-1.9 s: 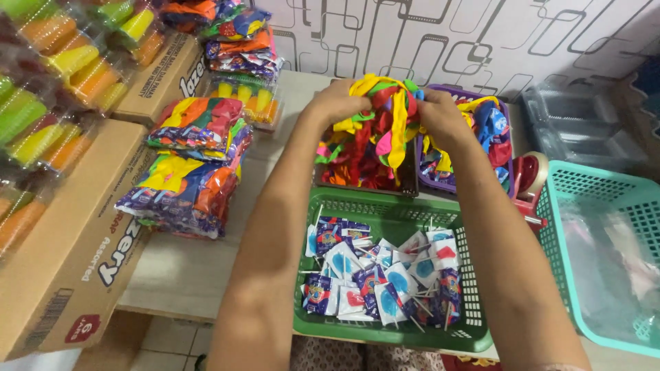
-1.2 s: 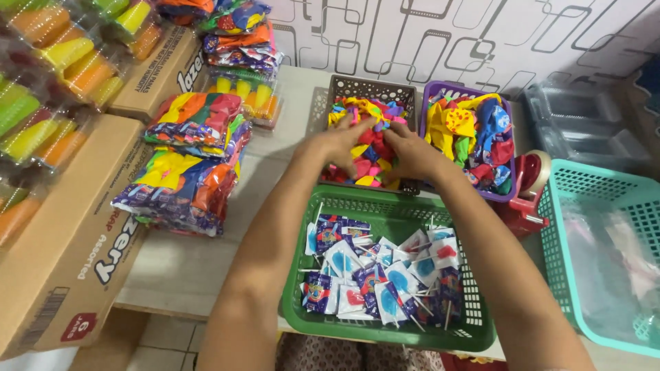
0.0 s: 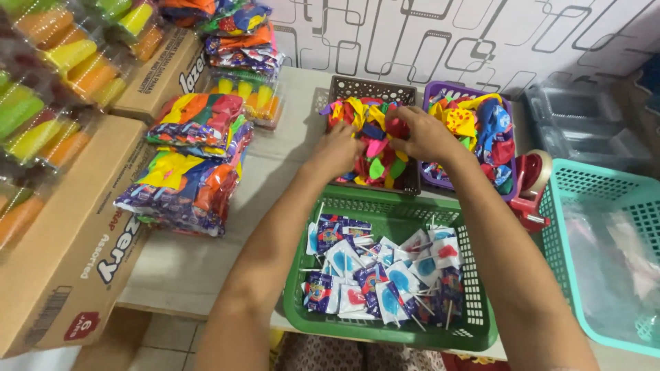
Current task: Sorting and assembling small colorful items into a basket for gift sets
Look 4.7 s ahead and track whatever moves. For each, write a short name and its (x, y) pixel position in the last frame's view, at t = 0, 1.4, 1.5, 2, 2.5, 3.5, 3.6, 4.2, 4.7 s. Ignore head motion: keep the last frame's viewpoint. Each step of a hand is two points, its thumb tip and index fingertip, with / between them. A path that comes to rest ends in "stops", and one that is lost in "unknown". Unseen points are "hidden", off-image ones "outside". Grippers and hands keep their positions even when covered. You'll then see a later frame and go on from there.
dark blue balloon: hidden hidden (350, 162) (399, 136) (384, 136) (406, 141) (401, 134) (400, 157) hidden
left hand: (358, 159)/(360, 154) (352, 114)/(355, 115) (350, 114)/(355, 110) (362, 119)/(364, 118) (328, 108)/(341, 97) (356, 120)/(371, 114) (365, 131)/(377, 124) (347, 145)/(353, 140) (337, 103)/(351, 97)
right hand: (390, 147)/(388, 120) (344, 181)/(343, 173) (358, 172)/(355, 164) (417, 121)/(412, 122) (374, 151)/(387, 137) (393, 121)/(394, 108) (386, 122)/(388, 120) (385, 145)/(388, 142) (357, 171)/(364, 165)

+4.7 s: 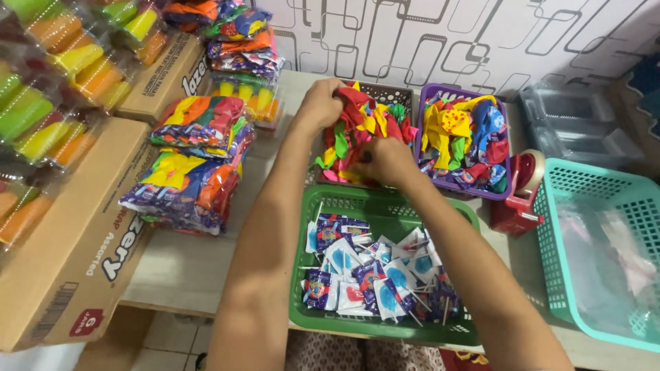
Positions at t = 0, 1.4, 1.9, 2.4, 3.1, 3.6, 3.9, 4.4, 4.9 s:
bunch of colorful balloons: (363, 129) (362, 138) (370, 144) (363, 145) stops
dark blue balloon: hidden hidden (404, 134) (392, 139) (387, 142) (384, 146) (388, 153) (397, 163) (397, 163)
left hand: (336, 103)/(350, 97) (352, 150)/(352, 146) (364, 118)/(363, 112) (336, 124)/(334, 105) (325, 124)/(334, 120) (324, 127)/(332, 117) (335, 116)/(344, 113) (321, 118)/(326, 114) (327, 109)/(333, 99)
right hand: (356, 170)/(364, 163) (379, 152)/(376, 149) (397, 122)/(396, 114) (396, 133)/(393, 122) (397, 158)/(387, 134) (393, 152)/(392, 139) (395, 150)/(392, 141) (402, 153)/(400, 145) (409, 152)/(407, 144)

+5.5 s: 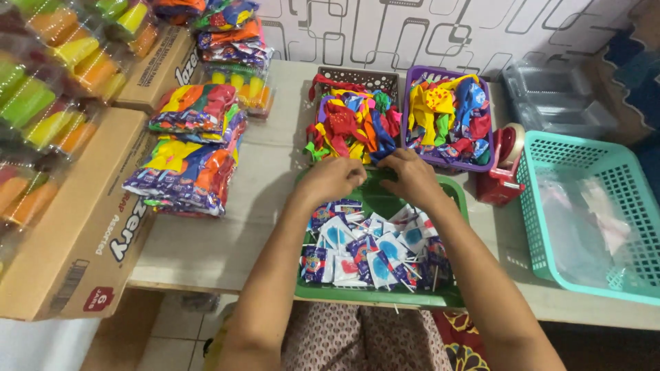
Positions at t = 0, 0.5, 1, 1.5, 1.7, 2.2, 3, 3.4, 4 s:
dark blue balloon: (382, 139) (382, 139) (382, 139) (382, 139) (382, 139) (382, 139) (382, 139) (382, 139) (389, 103)
lollipop in purple and white wrapper: hidden hidden (365, 214) (373, 184) (373, 173) (383, 158) (387, 159) (387, 164) (395, 170)
left hand: (357, 182)/(362, 180) (369, 208)/(367, 204) (364, 227)/(366, 219) (364, 176)/(364, 165) (362, 168)/(359, 162) (374, 156)/(374, 153) (384, 159)/(385, 154) (379, 162)/(387, 156) (379, 108)/(377, 105)
right hand: (385, 185)/(382, 168) (380, 180)/(378, 161) (379, 181)/(375, 164) (381, 179)/(376, 160) (376, 186)/(382, 173) (389, 161)/(402, 152) (390, 164)/(392, 155) (391, 165)/(393, 157) (395, 165)/(397, 162)

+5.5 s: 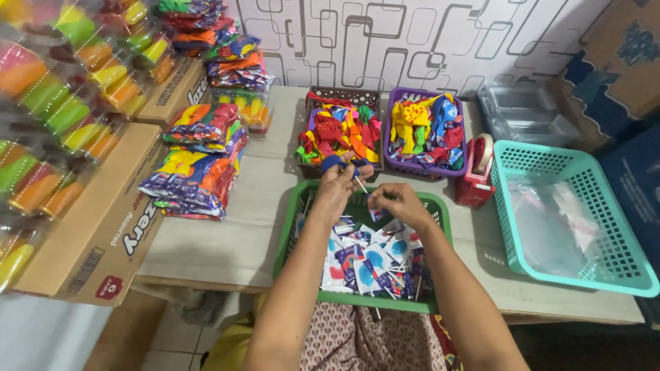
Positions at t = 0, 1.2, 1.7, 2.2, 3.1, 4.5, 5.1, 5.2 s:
dark blue balloon: (335, 165) (357, 164) (359, 164) (375, 151) (364, 164) (375, 147) (378, 143) (377, 142)
lollipop in purple and white wrapper: (374, 206) (375, 200) (375, 190) (380, 182) (376, 189) (384, 179) (384, 173) (382, 172)
left hand: (353, 163)/(352, 154) (379, 188)/(365, 168) (373, 181)/(357, 150) (357, 169)/(347, 152) (361, 159)/(353, 159) (379, 171)/(378, 173) (386, 178)/(378, 174) (384, 177)/(375, 173)
right hand: (373, 201)/(372, 204) (369, 202)/(380, 186) (373, 200)/(373, 184) (378, 182)/(382, 170) (372, 191)/(376, 185) (390, 171)/(390, 172) stops

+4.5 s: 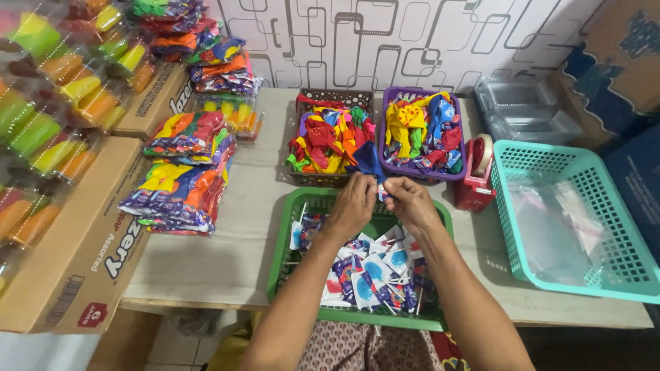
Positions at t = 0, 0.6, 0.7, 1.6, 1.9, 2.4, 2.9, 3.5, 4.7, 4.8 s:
dark blue balloon: (369, 162) (373, 156) (372, 155) (371, 170) (372, 169) (377, 165) (385, 154) (431, 104) (424, 110) (424, 110)
red balloon: hidden hidden hidden hidden hidden hidden (323, 132) (326, 129) (319, 147) (319, 147)
left hand: (374, 185)/(373, 186) (382, 191)/(374, 186) (380, 189)/(371, 185) (366, 194)/(365, 191) (368, 190)/(365, 188) (370, 191)/(367, 188) (379, 174)/(380, 171) (323, 148)/(325, 134) (320, 176)/(327, 165) (327, 182)/(333, 171)
right hand: (386, 183)/(386, 183) (386, 178)/(386, 182) (385, 178)/(386, 183) (375, 188)/(380, 190) (377, 189)/(383, 189) (379, 185)/(377, 187) (391, 177)/(394, 176) (430, 136)/(428, 127) (354, 223)/(353, 215) (362, 204)/(361, 203)

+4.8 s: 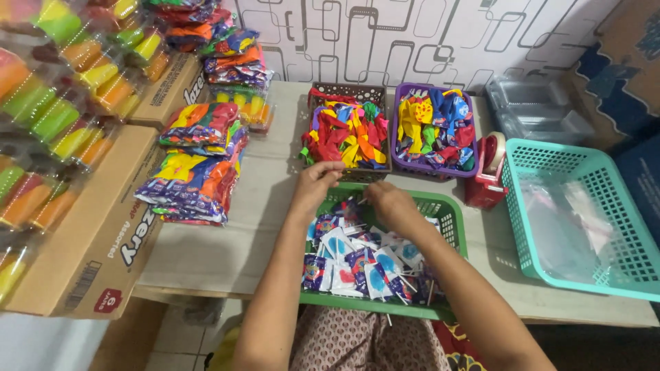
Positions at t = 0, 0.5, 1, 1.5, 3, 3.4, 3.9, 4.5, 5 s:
lollipop in purple and white wrapper: (358, 209) (366, 180) (369, 178) (370, 178) (380, 178) (378, 174) (384, 176) (385, 178) (378, 193)
red balloon: (329, 141) hidden hidden hidden hidden hidden hidden (362, 165) (352, 156)
left hand: (337, 175)/(342, 164) (360, 178)/(359, 173) (363, 175)/(362, 170) (366, 177)/(365, 172) (371, 176)/(369, 173) (371, 174)/(370, 171) (377, 176)/(379, 173) (380, 181)/(382, 178) (351, 158)/(347, 145)
right hand: (371, 198)/(370, 197) (391, 173)/(394, 169) (377, 187)/(380, 180) (375, 186)/(375, 170) (384, 185)/(395, 178) (382, 184)/(386, 167) (386, 179)/(385, 172) (387, 182)/(384, 173) (379, 190)/(378, 189)

